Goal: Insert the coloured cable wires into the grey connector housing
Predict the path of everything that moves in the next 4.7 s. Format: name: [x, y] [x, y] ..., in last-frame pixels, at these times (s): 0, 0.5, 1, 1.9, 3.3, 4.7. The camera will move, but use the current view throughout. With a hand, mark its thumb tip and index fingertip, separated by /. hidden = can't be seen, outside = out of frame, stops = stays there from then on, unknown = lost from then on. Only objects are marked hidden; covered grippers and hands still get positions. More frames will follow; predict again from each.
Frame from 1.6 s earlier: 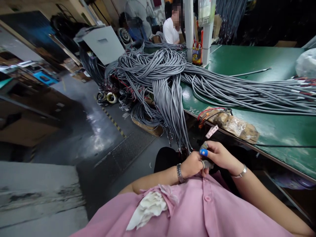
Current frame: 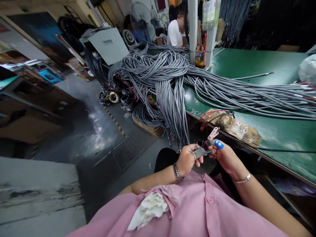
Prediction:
grey connector housing with coloured wires: [199, 153] [200, 154] [198, 152] [203, 150] [201, 149] [202, 147]
left hand: [205, 150]/[202, 155] [205, 150]/[204, 157] [202, 148]/[202, 154] [209, 147]/[206, 151] [205, 145]/[205, 150] [206, 143]/[205, 147]
right hand: [215, 142]/[210, 146] [206, 147]/[206, 150] [221, 134]/[213, 140] [227, 129]/[212, 136] [219, 131]/[212, 132] [222, 129]/[210, 131]

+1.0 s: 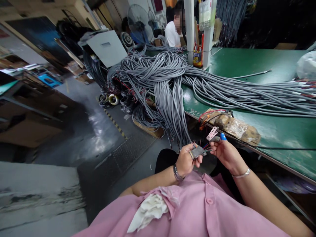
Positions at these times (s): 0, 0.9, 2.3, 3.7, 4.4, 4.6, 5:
grey connector housing with coloured wires: [197, 152] [202, 150] [200, 150] [201, 147] [198, 151] [200, 154] [205, 159]
left hand: [202, 148]/[201, 154] [208, 147]/[205, 151] [204, 145]/[204, 150] [205, 143]/[204, 148] [202, 148]/[201, 152] [205, 150]/[203, 155] [212, 157]/[210, 162]
right hand: [220, 134]/[212, 140] [226, 128]/[211, 136] [218, 130]/[211, 132] [221, 129]/[209, 131] [220, 133]/[209, 139] [211, 145]/[209, 146] [209, 148]/[208, 151]

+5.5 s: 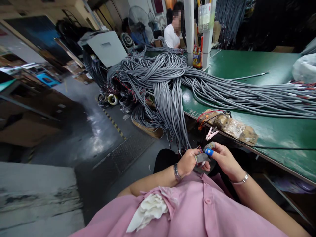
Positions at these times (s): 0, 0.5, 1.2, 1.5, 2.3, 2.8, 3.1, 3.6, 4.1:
grey connector housing with coloured wires: [201, 158] [196, 152] [196, 152] [198, 156] [197, 157] [196, 155] [195, 152] [195, 152] [196, 147]
left hand: [209, 155]/[209, 164] [200, 148]/[199, 152] [200, 149]/[200, 154] [203, 153]/[205, 158] [203, 153]/[201, 159] [202, 151]/[200, 158] [198, 149]/[199, 154] [199, 148]/[198, 154] [201, 144]/[201, 149]
right hand: [206, 151]/[206, 152] [207, 148]/[207, 150] [203, 146]/[204, 149] [203, 148]/[205, 153] [201, 150]/[203, 153] [202, 148]/[203, 151] [202, 148]/[205, 151] [203, 149]/[205, 152] [218, 128]/[208, 133]

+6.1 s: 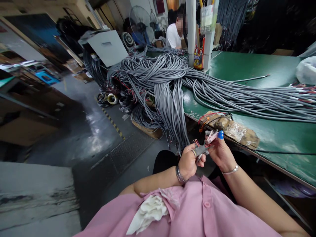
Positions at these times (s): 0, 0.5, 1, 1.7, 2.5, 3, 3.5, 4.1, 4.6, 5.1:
grey connector housing with coloured wires: [200, 151] [200, 160] [199, 157] [201, 151] [201, 155] [201, 159] [199, 156] [200, 152] [202, 150] [199, 152]
left hand: [204, 148]/[202, 152] [206, 156]/[204, 161] [205, 155]/[205, 159] [206, 148]/[206, 152] [206, 151]/[205, 156] [209, 156]/[207, 161] [205, 152]/[203, 157] [207, 148]/[205, 152] [209, 146]/[206, 151] [205, 147]/[203, 151]
right hand: [220, 131]/[210, 135] [206, 150]/[207, 153] [222, 137]/[211, 143] [219, 136]/[214, 141] [224, 134]/[211, 139] [206, 152]/[206, 153] [206, 151]/[205, 151] [224, 131]/[211, 136] [219, 131]/[211, 134] [217, 132]/[210, 137]

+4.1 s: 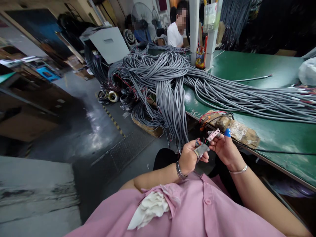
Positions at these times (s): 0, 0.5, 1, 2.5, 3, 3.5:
left hand: [207, 146]/[206, 150] [209, 145]/[207, 149] [205, 145]/[203, 149] [207, 154]/[206, 156] [204, 146]/[201, 150] [206, 142]/[203, 147]
right hand: [225, 130]/[212, 135] [220, 130]/[212, 133] [218, 131]/[211, 135] [205, 147]/[204, 147] [215, 138]/[210, 142] [220, 131]/[210, 136]

